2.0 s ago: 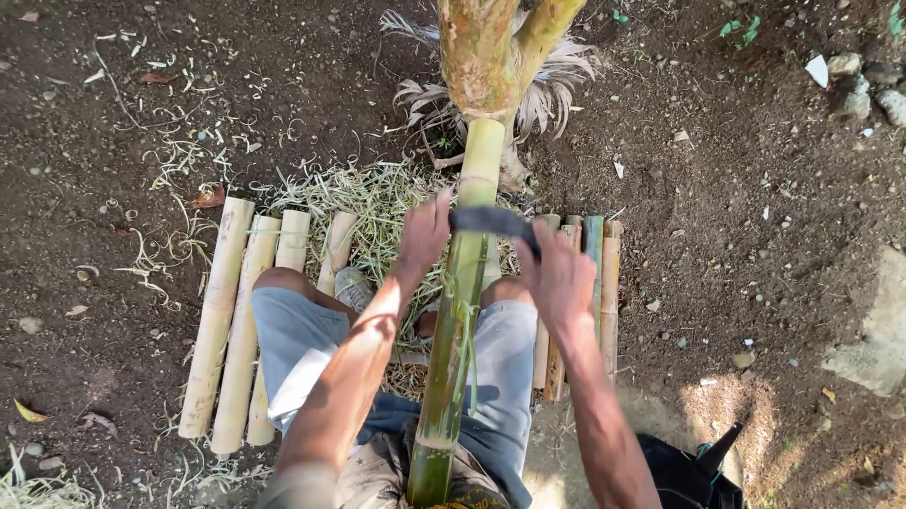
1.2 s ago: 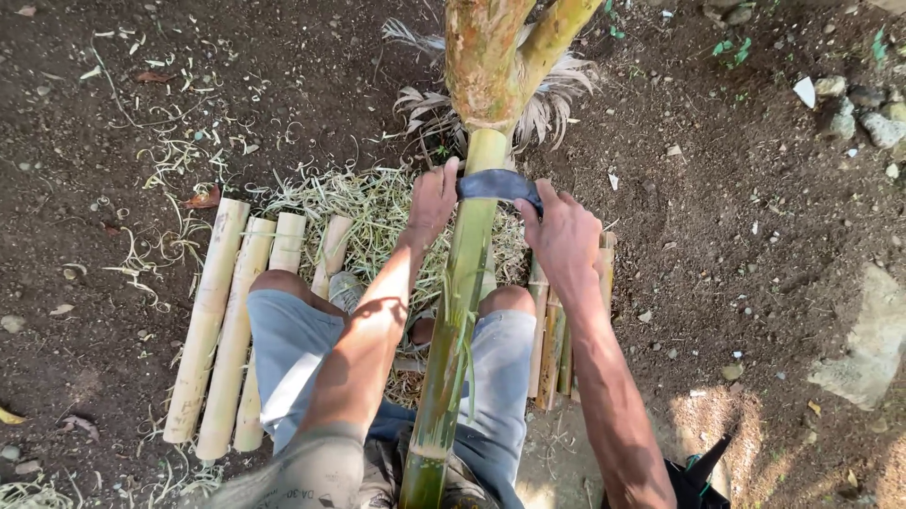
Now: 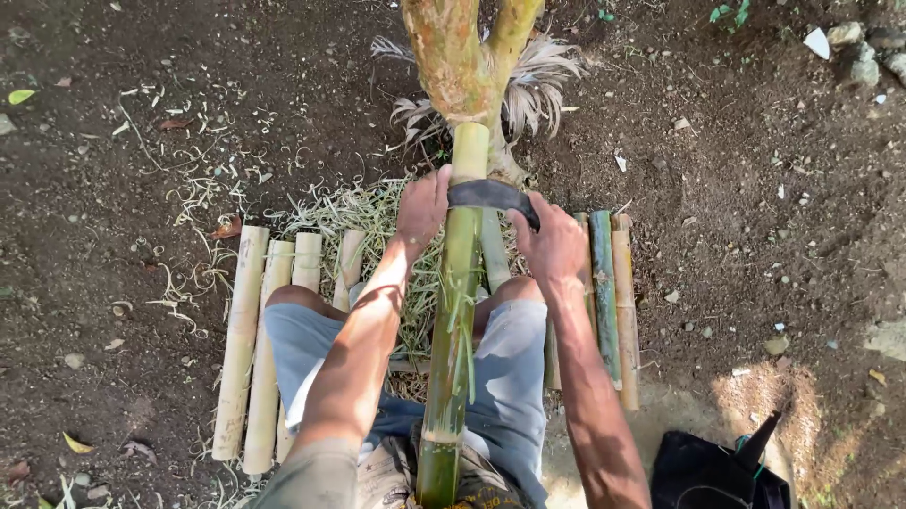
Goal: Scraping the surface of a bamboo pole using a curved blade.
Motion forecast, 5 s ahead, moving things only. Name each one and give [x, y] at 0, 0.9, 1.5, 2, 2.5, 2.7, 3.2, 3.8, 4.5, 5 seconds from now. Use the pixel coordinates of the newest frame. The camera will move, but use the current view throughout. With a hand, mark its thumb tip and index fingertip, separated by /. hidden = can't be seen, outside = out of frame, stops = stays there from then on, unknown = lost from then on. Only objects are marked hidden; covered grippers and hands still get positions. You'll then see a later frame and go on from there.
curved metal blade: [490, 194] [483, 231] [483, 268] [481, 226] [475, 297] [472, 312] [476, 215] [479, 299] [503, 231] [480, 212]
left hand: [444, 170]/[447, 196] [456, 203]/[437, 218] [438, 256]/[432, 246] [467, 196]/[448, 210] [441, 290]/[443, 278] [441, 298]/[426, 306] [457, 185]/[436, 212] [458, 291]/[440, 292] [473, 354]/[468, 333] [394, 319]/[398, 302]
right hand: [511, 211]/[530, 199] [497, 251]/[511, 239] [491, 285]/[506, 273] [488, 245]/[502, 234] [481, 313]/[495, 297] [482, 328]/[493, 310] [484, 233]/[490, 222] [482, 310]/[490, 293] [515, 271]/[507, 274] [505, 242]/[513, 239]

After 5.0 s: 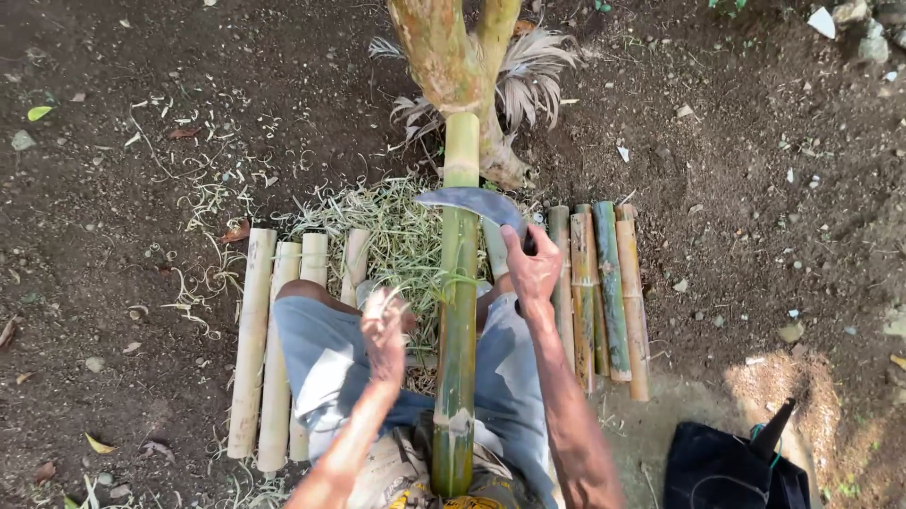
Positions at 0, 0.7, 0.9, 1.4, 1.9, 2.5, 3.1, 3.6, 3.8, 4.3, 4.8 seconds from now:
curved metal blade: [480, 201] [473, 199] [471, 239] [478, 229] [476, 212] [476, 200] [479, 247] [479, 228] [481, 282] [475, 203] [475, 276]
left hand: [400, 309]/[403, 293] [432, 179]/[431, 209] [428, 221]/[430, 252] [433, 222]/[436, 231] [435, 200]/[432, 222] [440, 182]/[432, 215] [441, 239]/[427, 269] [442, 215]/[428, 243] [443, 266]/[424, 293] [447, 182]/[433, 213] [444, 263]/[427, 290]
right hand: [505, 229]/[515, 226] [483, 211]/[503, 192] [483, 252]/[505, 233] [491, 242]/[512, 233] [488, 225]/[506, 214] [488, 212]/[506, 204] [490, 260]/[505, 245] [490, 243]/[507, 231] [496, 295]/[508, 277] [486, 216]/[498, 203] [484, 290]/[500, 273]

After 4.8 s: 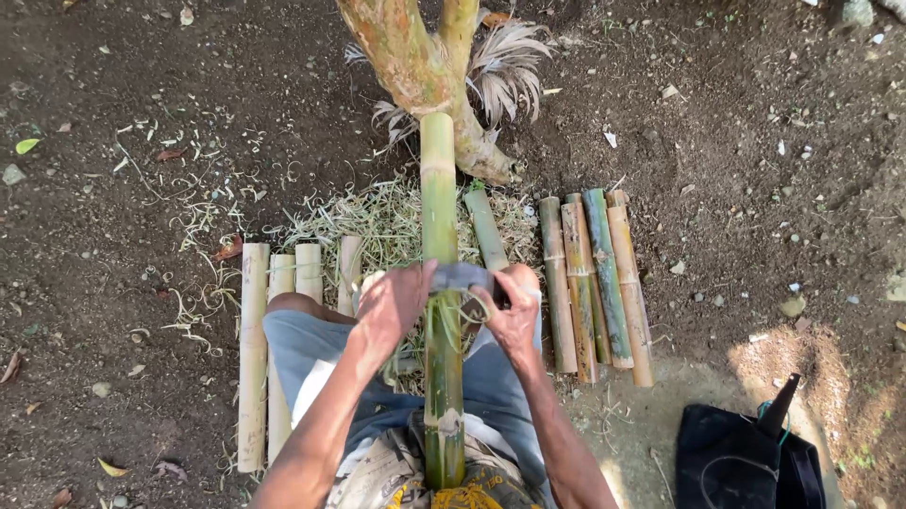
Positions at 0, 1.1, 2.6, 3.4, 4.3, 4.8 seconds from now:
curved metal blade: [463, 277] [469, 290] [550, 262] [551, 263] [453, 204] [453, 204]
left hand: [430, 266]/[416, 293] [440, 274]/[424, 297] [405, 281]/[389, 271] [460, 327]/[431, 290] [400, 226]/[387, 209] [416, 211]/[412, 216]
right hand: [473, 290]/[490, 272] [486, 310]/[497, 292] [549, 296]/[538, 300] [549, 297]/[536, 301] [475, 219]/[498, 210] [462, 216]/[487, 209]

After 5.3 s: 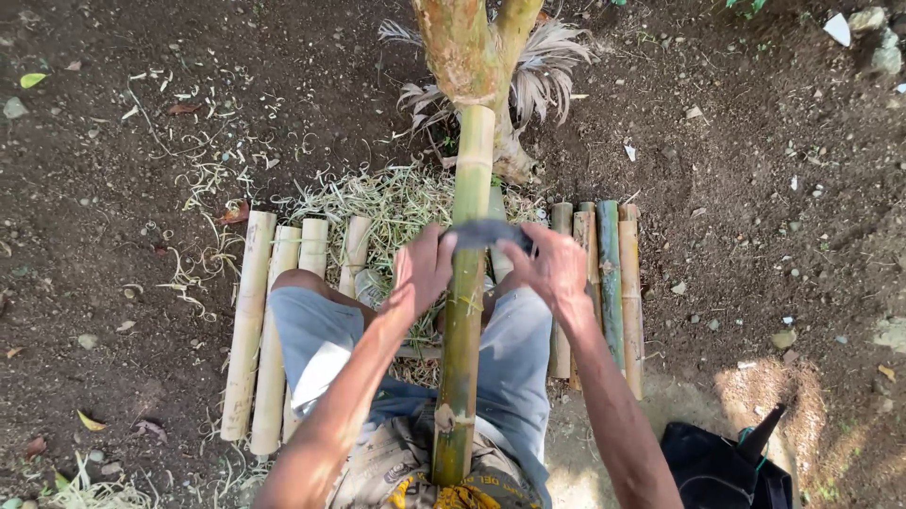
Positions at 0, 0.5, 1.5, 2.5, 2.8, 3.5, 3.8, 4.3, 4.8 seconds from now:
curved metal blade: [488, 232] [490, 272] [489, 276] [488, 202] [490, 224] [489, 192] [486, 260] [493, 204] [488, 280]
left hand: [448, 232]/[441, 244] [449, 272]/[445, 279] [450, 274]/[441, 279] [456, 191]/[449, 202] [457, 214]/[450, 227] [459, 179]/[452, 186] [454, 252]/[447, 255] [462, 196]/[454, 198] [459, 275]/[449, 274]
right hand: [498, 244]/[522, 237] [505, 283]/[529, 274] [505, 289]/[519, 277] [504, 214]/[521, 202] [504, 239]/[522, 228] [499, 206]/[516, 200] [496, 275]/[514, 264] [502, 217]/[513, 210] [495, 291]/[511, 277]

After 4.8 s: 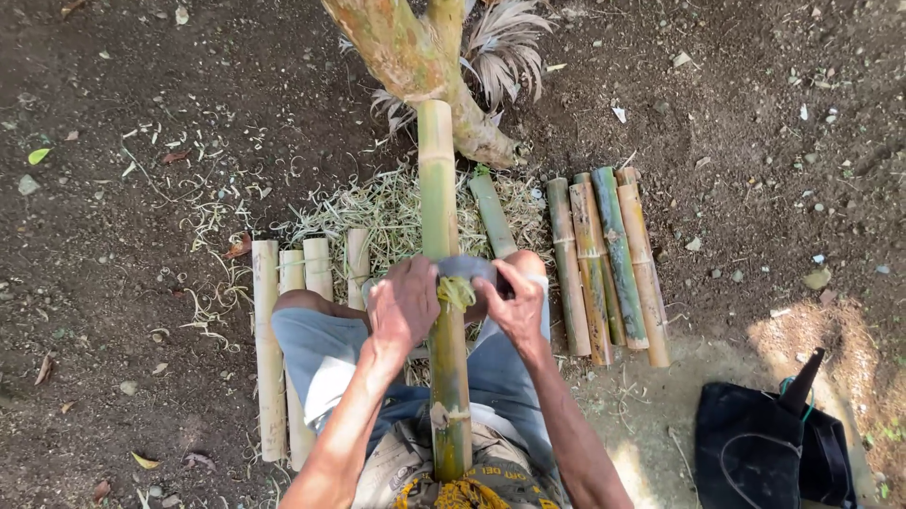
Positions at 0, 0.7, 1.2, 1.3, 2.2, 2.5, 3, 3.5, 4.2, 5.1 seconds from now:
curved metal blade: [467, 269] [470, 259] [465, 178] [468, 187] [443, 250] [427, 256] [444, 185] [456, 255] [457, 238] [461, 266]
left hand: [433, 269]/[425, 269] [437, 256]/[429, 262] [437, 173]/[428, 177] [442, 175]/[432, 176] [459, 352]/[431, 316] [449, 345]/[432, 320] [413, 189]/[409, 197] [420, 266]/[418, 272] [422, 245]/[418, 253] [428, 271]/[419, 278]
right hand: [479, 279]/[495, 262] [477, 268]/[493, 253] [475, 195]/[480, 187] [475, 202]/[483, 189] [479, 267]/[492, 250] [451, 271]/[467, 254] [458, 197]/[481, 187] [468, 265]/[486, 244] [472, 248]/[489, 231] [472, 276]/[490, 258]

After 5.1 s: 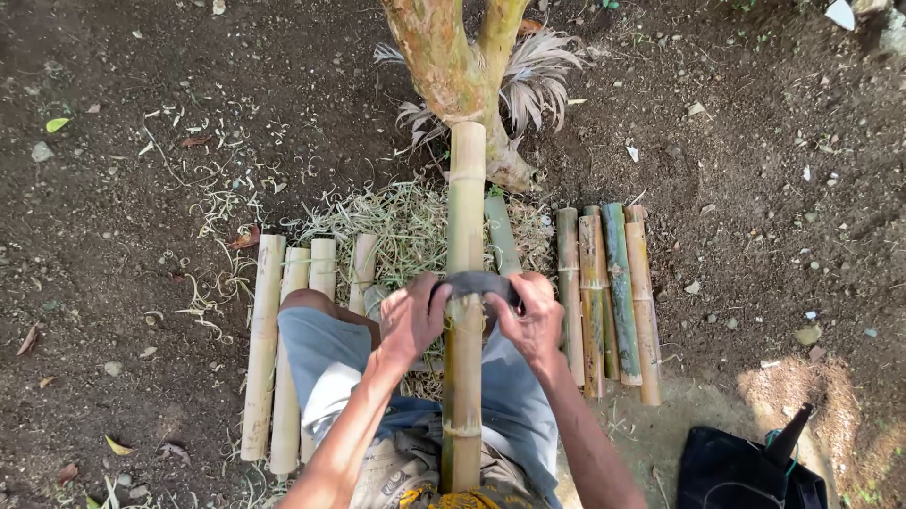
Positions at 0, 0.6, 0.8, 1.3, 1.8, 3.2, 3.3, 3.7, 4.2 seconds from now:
curved metal blade: [477, 283] [476, 213] [474, 277] [474, 189] [478, 276] [481, 237] [480, 271] [465, 267] [448, 264]
left hand: [444, 285]/[433, 291] [446, 208]/[437, 212] [442, 271]/[432, 274] [447, 183]/[439, 185] [450, 277]/[437, 280] [458, 232]/[446, 229] [459, 269]/[447, 271] [478, 338]/[453, 310] [461, 372]/[443, 339]
right hand: [488, 294]/[506, 277] [489, 225]/[504, 215] [484, 288]/[502, 275] [487, 203]/[499, 192] [488, 290]/[504, 273] [489, 250]/[501, 236] [489, 283]/[503, 267] [492, 288]/[506, 276] [474, 283]/[496, 268]

